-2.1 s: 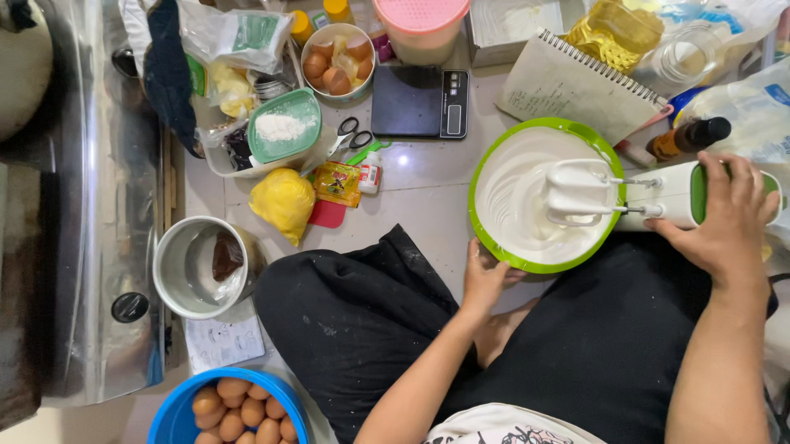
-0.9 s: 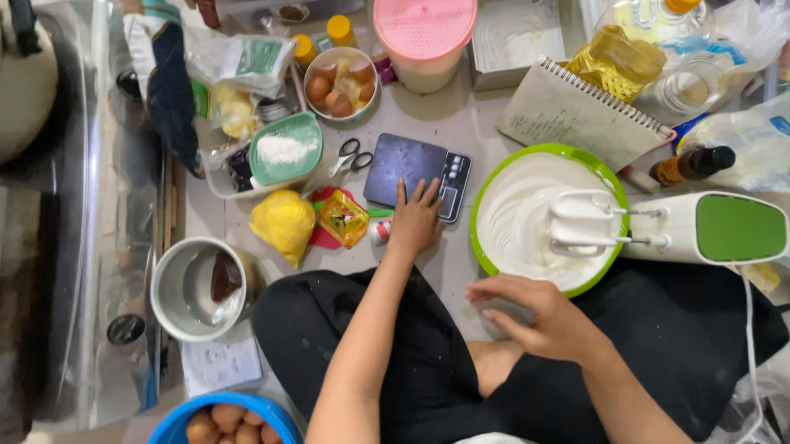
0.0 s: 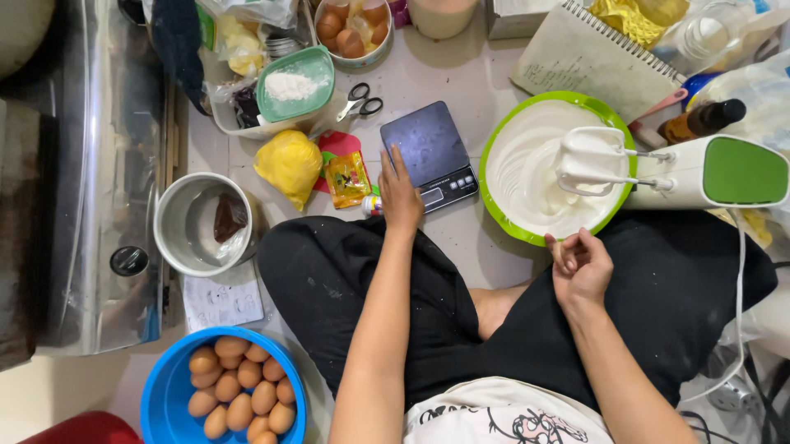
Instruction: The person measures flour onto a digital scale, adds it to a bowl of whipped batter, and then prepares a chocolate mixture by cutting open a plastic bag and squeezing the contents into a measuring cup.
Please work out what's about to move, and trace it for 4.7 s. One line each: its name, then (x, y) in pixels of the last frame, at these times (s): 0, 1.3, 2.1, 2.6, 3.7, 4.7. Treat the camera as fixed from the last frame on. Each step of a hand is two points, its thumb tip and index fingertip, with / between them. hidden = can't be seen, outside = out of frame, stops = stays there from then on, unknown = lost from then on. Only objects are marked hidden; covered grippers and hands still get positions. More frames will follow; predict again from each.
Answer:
black digital kitchen scale: (428, 157) (428, 157) (427, 152) (426, 141) (425, 129) (428, 161)
green plastic tray: (295, 84) (295, 84) (295, 84) (295, 84) (293, 84) (425, 136)
spiral notebook: (592, 64) (592, 64) (576, 60) (525, 42) (536, 47) (536, 47)
left hand: (418, 194)/(392, 146) (419, 196)/(388, 159) (417, 181)/(387, 156) (415, 170)/(388, 153) (315, 101)/(325, 113) (406, 168)/(403, 170)
right hand: (584, 230)/(565, 247) (454, 212)/(455, 187) (628, 84)/(654, 70) (571, 38)/(587, 35) (395, 166)/(444, 109) (431, 242)/(453, 193)

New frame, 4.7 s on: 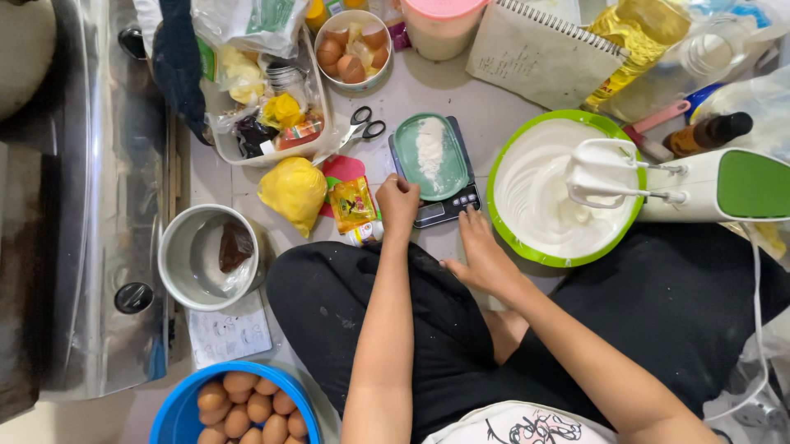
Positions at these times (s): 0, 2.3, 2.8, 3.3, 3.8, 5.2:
white and blue flour bag: (749, 111) (701, 203) (674, 194) (649, 156) (624, 159) (629, 173)
left hand: (413, 189)/(410, 192) (648, 226)/(665, 167) (593, 224)/(587, 222) (464, 188)/(453, 171) (420, 188)/(409, 190) (396, 187)/(378, 171)
right hand: (443, 266)/(463, 215) outside (614, 294)/(605, 235) (633, 239)/(619, 174) (616, 238)/(606, 173) (616, 243)/(615, 176)

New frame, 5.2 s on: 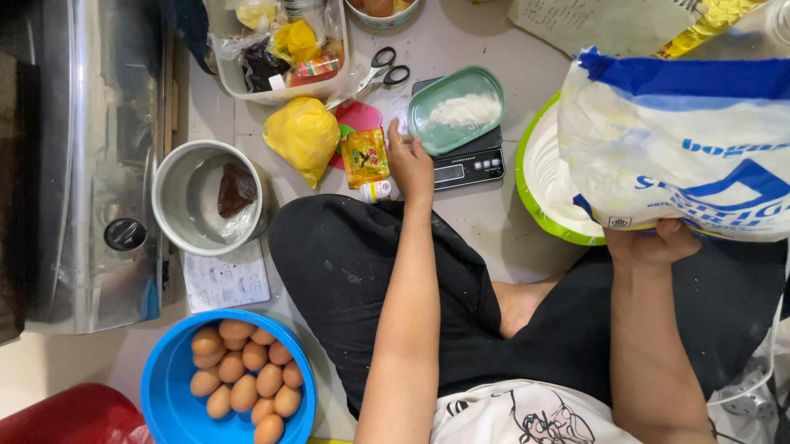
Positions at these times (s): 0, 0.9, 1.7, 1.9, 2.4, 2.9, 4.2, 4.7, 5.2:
white and blue flour bag: (685, 146) (679, 148) (695, 152) (693, 150) (676, 155) (682, 147) (615, 140) (608, 127) (557, 75)
left hand: (414, 141)/(396, 120) (479, 164)/(418, 151) (447, 161)/(421, 151) (476, 161)/(416, 154) (478, 163)/(417, 151) (416, 187)/(410, 163) (459, 88)/(467, 54) (471, 82)/(481, 68) (450, 69)/(450, 45)
right hand: (666, 222)/(676, 146) (666, 219)/(677, 154) (680, 226)/(700, 156) (678, 223)/(696, 155) (666, 222)/(681, 167) (672, 224)/(696, 164) (605, 216)/(653, 179) (607, 192)/(672, 162) (586, 88)/(649, 46)

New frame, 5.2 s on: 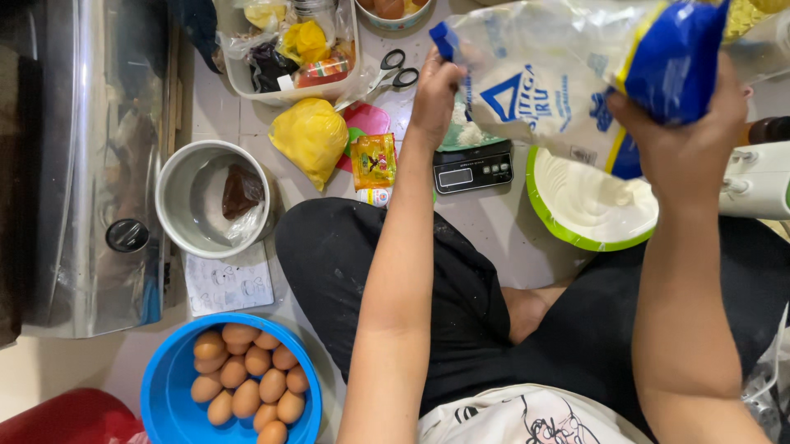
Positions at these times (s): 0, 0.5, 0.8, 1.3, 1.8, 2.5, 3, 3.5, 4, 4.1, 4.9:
white and blue flour bag: (578, 80) (538, 59) (514, 56) (533, 55) (506, 52) (521, 49) (506, 52) (500, 49) (518, 50) (510, 52) (497, 54)
left hand: (465, 72)/(466, 48) (442, 36)/(464, 45) (412, 39)/(416, 18) (433, 27)/(437, 15) (410, 36)/(418, 29) (428, 24)/(436, 19) (412, 33)/(417, 30) (406, 27)/(419, 30) (426, 26)/(434, 24) (420, 31)/(429, 29) (400, 35)/(405, 27)
right hand: (609, 94)/(675, 52) (562, 42)/(603, 5) (540, 34)/(575, 3) (559, 31)/outside (531, 37)/(565, 6) (545, 27)/outside (521, 48)/outside (519, 32)/outside (541, 28)/outside (535, 37)/outside (520, 39)/outside

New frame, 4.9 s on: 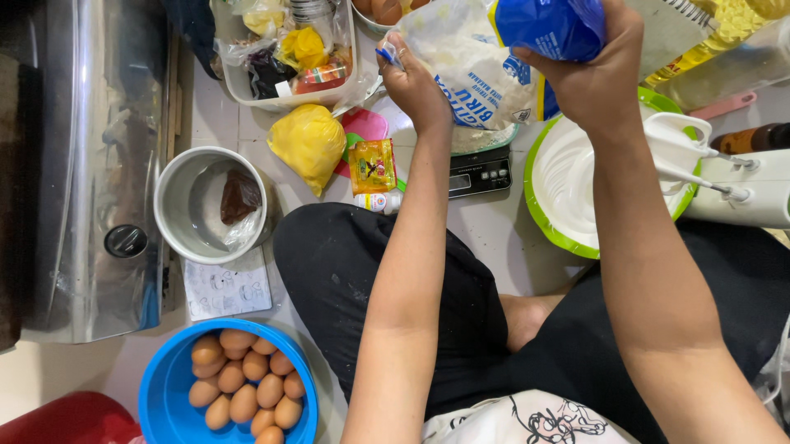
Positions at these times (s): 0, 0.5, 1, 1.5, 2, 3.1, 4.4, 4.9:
white and blue flour bag: (490, 62) (514, 62) (527, 58) (558, 49) (570, 50) (568, 52) (541, 44) (537, 43)
left hand: (394, 43)/(399, 35) (419, 36)/(428, 33) (425, 29)/(436, 24) (394, 99)/(392, 82) (465, 171)/(427, 178) (400, 150)/(415, 154) (449, 32)/(459, 39) (442, 32)/(452, 31)
right hand: (511, 48)/outside (540, 43)/outside (564, 29)/outside (617, 21)/outside (627, 14)/outside (617, 28)/outside outside (581, 7)/outside

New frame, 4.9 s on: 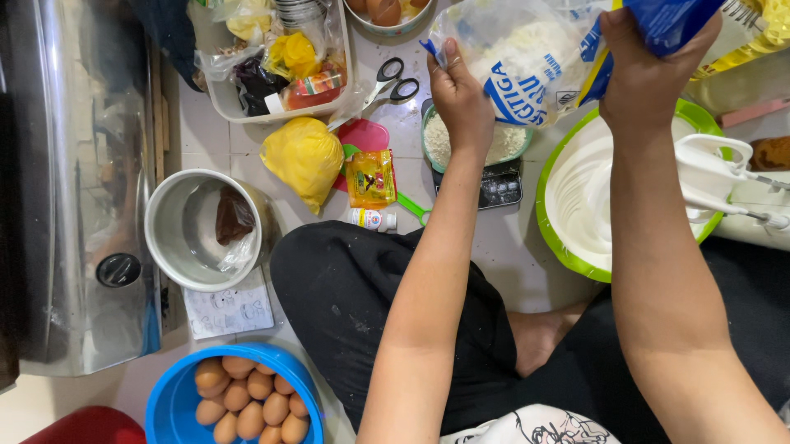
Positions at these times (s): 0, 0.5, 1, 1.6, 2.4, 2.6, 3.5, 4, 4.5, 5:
white and blue flour bag: (555, 59) (544, 62) (504, 71) (521, 68) (528, 65) (535, 67) (626, 64) (639, 61) stops
left hand: (446, 49)/(458, 43) (435, 44)/(450, 41) (399, 62)/(412, 56) (412, 48)/(423, 40) (421, 48)/(424, 35) (419, 47)/(430, 39) (490, 80)/(485, 54) (517, 167)/(427, 107) (488, 153)/(405, 125) (488, 140)/(417, 104)
right hand: (608, 16)/outside (602, 19)/outside (548, 37)/(619, 5) (572, 21)/outside (581, 27)/outside (591, 27)/outside (752, 19)/outside (773, 22)/outside (784, 22)/outside (779, 22)/outside

